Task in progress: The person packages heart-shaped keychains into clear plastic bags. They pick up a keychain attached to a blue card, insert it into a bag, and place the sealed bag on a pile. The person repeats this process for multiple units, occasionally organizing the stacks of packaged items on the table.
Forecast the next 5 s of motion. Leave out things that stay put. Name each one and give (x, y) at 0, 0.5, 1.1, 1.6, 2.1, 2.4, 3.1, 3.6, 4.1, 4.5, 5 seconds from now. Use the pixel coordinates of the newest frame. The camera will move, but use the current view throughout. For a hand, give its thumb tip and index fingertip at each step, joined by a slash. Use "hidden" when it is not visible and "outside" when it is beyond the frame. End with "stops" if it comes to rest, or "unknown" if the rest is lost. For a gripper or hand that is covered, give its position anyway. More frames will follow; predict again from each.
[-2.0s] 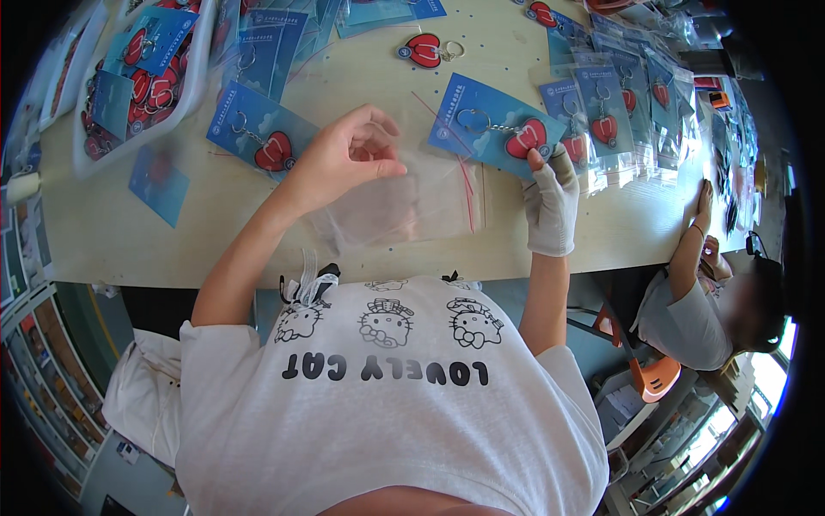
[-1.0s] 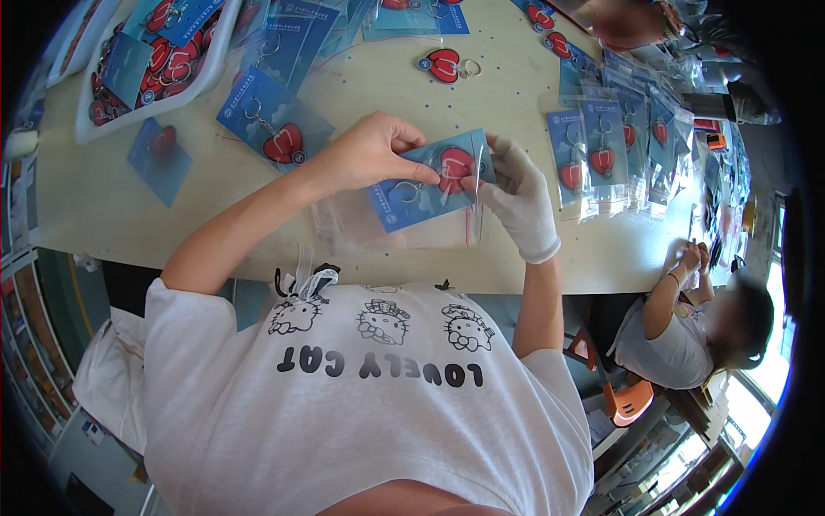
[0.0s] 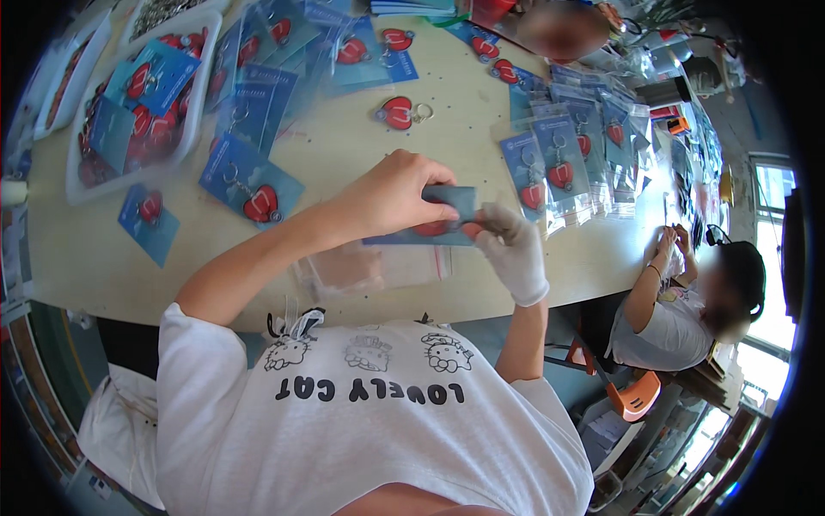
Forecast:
blue card with heart keychain: (425, 219) (576, 158) stops
clear plastic bag: (432, 219) (577, 164) stops
blue card with heart keychain: (522, 93) (522, 93) (460, 116) (443, 124) (468, 70) (444, 50) (483, 148) (472, 175) (477, 185) (457, 195) (479, 189)
clear plastic bag: hidden hidden hidden hidden hidden (372, 248) (384, 247) (379, 242) (376, 233) (373, 205) (378, 198)
left hand: (450, 215)/(449, 183) (408, 135)/(410, 93) (423, 90)/(432, 72) (395, 131)/(424, 91) (429, 71)/(435, 62) (446, 52)/(425, 52) (377, 231)/(369, 185) (368, 240)/(369, 200) (355, 211)/(356, 202) (373, 219)/(366, 209) (385, 216)/(379, 218)
right hand: (474, 233)/(475, 213) (612, 187)/(631, 183) (420, 156)/(432, 109) (461, 142)/(477, 98) (490, 88)/(487, 72) (472, 73)/(461, 54) (502, 180)/(500, 169) (495, 205)/(497, 195) (505, 211)/(502, 200) (488, 219)/(486, 206) (520, 208)/(512, 189)

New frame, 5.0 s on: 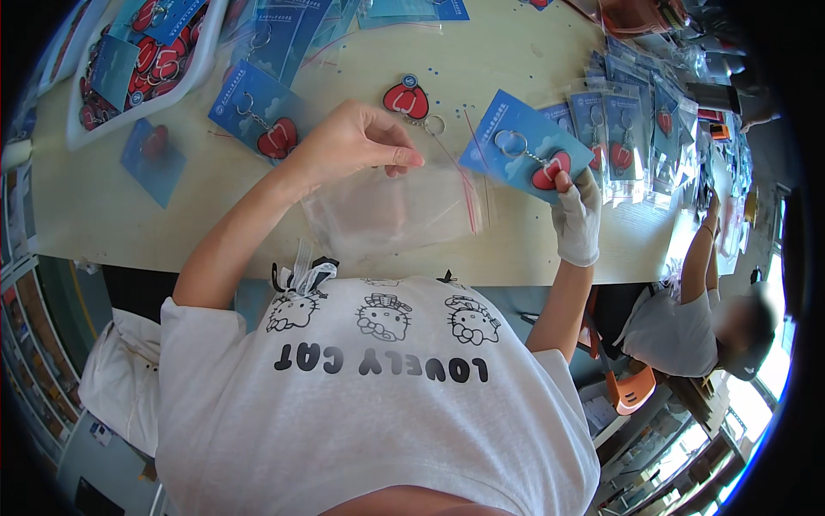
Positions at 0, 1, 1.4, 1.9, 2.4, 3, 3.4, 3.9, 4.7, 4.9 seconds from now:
blue card with heart keychain: (526, 147) (437, 173) (401, 196) (440, 186) (620, 135) stops
clear plastic bag: (419, 139) (416, 178) (401, 199) (451, 190) (622, 143) stops
blue card with heart keychain: (451, 9) (451, 9) (451, 9) (451, 9) (451, 9) outside outside (539, 23) (531, 100) (543, 129)
left hand: (419, 162)/(411, 163) (427, 160)/(422, 155) (449, 180)/(449, 159) (494, 183)/(503, 159) (445, 22)/outside (464, 35)/outside outside (544, 15)/(547, 10) (400, 193)/(395, 145) (403, 191)/(399, 167)
right hand: (564, 175)/(556, 153) (504, 173)/(498, 153) (474, 206)/(470, 199) (516, 229)/(500, 181) (650, 203)/(668, 204) (459, 5)/(460, 11) outside (596, 9)/outside (558, 154)/(580, 129) (575, 171)/(595, 141)

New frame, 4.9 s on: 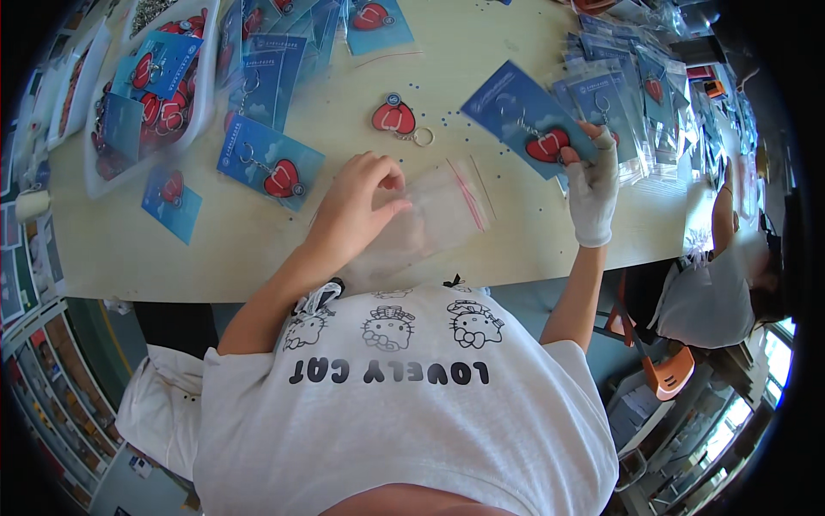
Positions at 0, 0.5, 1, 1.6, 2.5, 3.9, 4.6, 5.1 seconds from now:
blue card with heart keychain: (528, 121) (511, 137) (502, 170) (412, 174) (472, 109) (618, 91) stops
clear plastic bag: (419, 213) (409, 159) (424, 184) (407, 178) (482, 108) (621, 99) stops
blue card with heart keychain: outside outside outside outside outside (478, 17) outside outside
left hand: (404, 203)/(397, 182) (401, 171)/(401, 164) (429, 169)/(424, 165) (430, 155)/(428, 141) (468, 109)/(462, 55) (513, 84)/(491, 29) outside outside
right hand: (569, 157)/(583, 123) (559, 144)/(552, 111) (549, 158)/(532, 114) (494, 167)/(485, 156) (535, 122)/(528, 120) (518, 9)/(516, 15) (480, 11)/outside (459, 5)/outside

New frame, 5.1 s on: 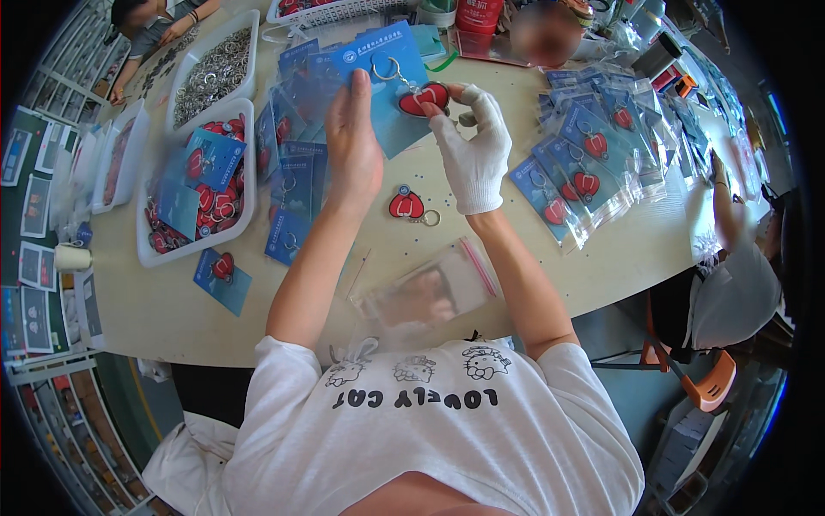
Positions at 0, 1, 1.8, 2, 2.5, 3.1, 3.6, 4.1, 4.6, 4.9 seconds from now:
blue card with heart keychain: (391, 88) (402, 93) (369, 84) (376, 88) (375, 93) (386, 97) (430, 162) (518, 180) (515, 202) (502, 214)
clear plastic bag: hidden hidden hidden hidden hidden (422, 290) (422, 290) (444, 279) (427, 270) (419, 241)
left hand: (361, 74)/(384, 72) (418, 103)/(400, 89) (335, 79)/(355, 63) (338, 81)/(359, 64) (325, 77)/(344, 64) (328, 84)/(350, 73) (378, 121)/(404, 128) (439, 285)/(431, 263) (422, 271)/(416, 269) (424, 259)/(417, 259)
right hand: (436, 107)/(454, 89) (421, 134)/(421, 139) (437, 136)/(456, 128) (450, 140)/(459, 138) (432, 164)/(449, 137) (455, 141)/(453, 137) (448, 152)/(434, 149) (543, 205)/(541, 195) (549, 220)/(542, 204) (538, 218)/(530, 205)

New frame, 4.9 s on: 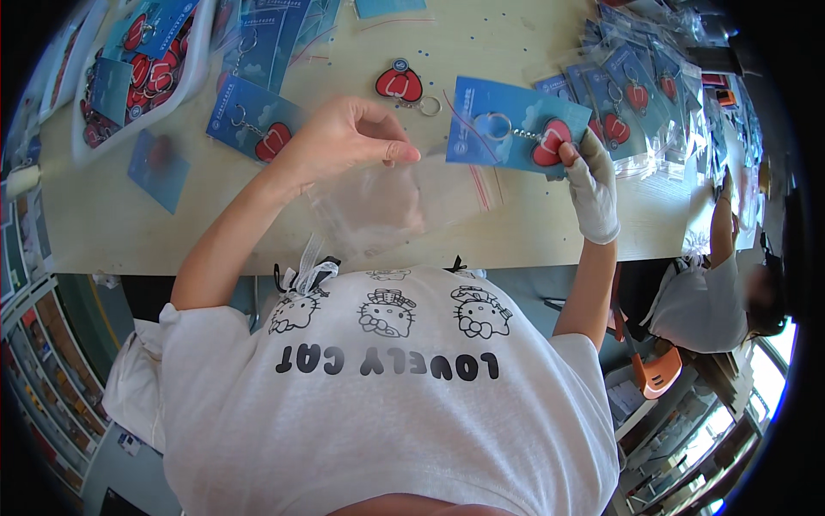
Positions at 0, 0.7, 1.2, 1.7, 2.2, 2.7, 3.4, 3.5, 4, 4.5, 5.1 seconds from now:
blue card with heart keychain: (518, 126) (459, 144) (489, 136) (513, 111) (520, 84) (510, 129) (419, 131) (412, 139) (376, 186) (474, 188) (657, 105)
clear plastic bag: (415, 132) (401, 157) (409, 160) (393, 132) (394, 113) (401, 147) (394, 139) (393, 144) (387, 185) (467, 185) (658, 107)
left hand: (413, 157)/(403, 155) (429, 152)/(425, 145) (405, 161)/(407, 160) (399, 142)/(396, 139) (400, 136)/(396, 138) (416, 142)/(412, 142) (422, 134)/(415, 129) (424, 138)/(416, 134) (411, 189)/(409, 177) (423, 186)/(434, 143) (253, 139)/(199, 108)
right hand: (564, 146)/(554, 128) (514, 147)/(498, 120) (539, 131)/(528, 106) (569, 119)/(557, 92) (574, 112)/(563, 83) (558, 134)/(545, 104) (507, 128)/(501, 108) (504, 137)/(497, 126) (459, 199)/(454, 186) (509, 211)/(516, 199) (658, 160)/(660, 152)

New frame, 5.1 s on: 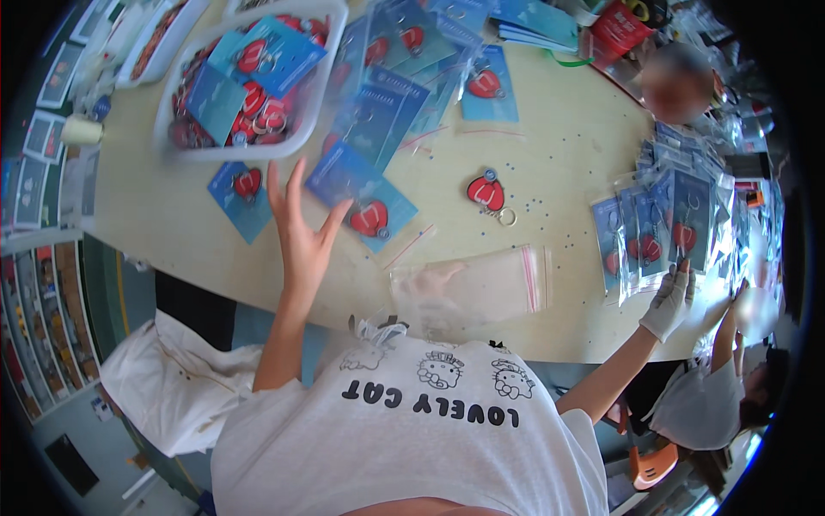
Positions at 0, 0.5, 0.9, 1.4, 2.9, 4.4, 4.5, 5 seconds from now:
blue card with heart keychain: (690, 219) (659, 236) (628, 221) (680, 176) hidden hidden hidden hidden
clear plastic bag: (690, 224) (658, 243) (628, 228) (679, 181) hidden hidden hidden hidden
pile of bagged keychains: (657, 226) (657, 226) (676, 229) (688, 198) (671, 184) stops
bagged heart keychain card: (361, 196) (361, 196) (361, 196) hidden (384, 169) hidden hidden hidden
stack of bagged blue cards: (393, 84) (393, 84) (393, 84) (393, 84) (385, 103) (397, 67) (423, 67) (412, 52)
bagged heart keychain card: (489, 86) (489, 86) (489, 86) (489, 86) (489, 86) (489, 86) (489, 86) (431, 38)
left hand: (346, 203)/(304, 159) (355, 201)/(323, 164) (583, 275)/(634, 248) (627, 193)/(663, 197) (377, 203)/(324, 159) (404, 79)/(360, 46) (406, 58)/(379, 40) (374, 37)/(389, 35)
right hand: (683, 272)/(685, 264) (655, 297)/(676, 284) (637, 266)/(660, 253) (670, 207)/(695, 193) (413, 183)/(420, 169) (683, 138)/(690, 131) (527, 79)/(528, 79) (429, 22)/(432, 23)

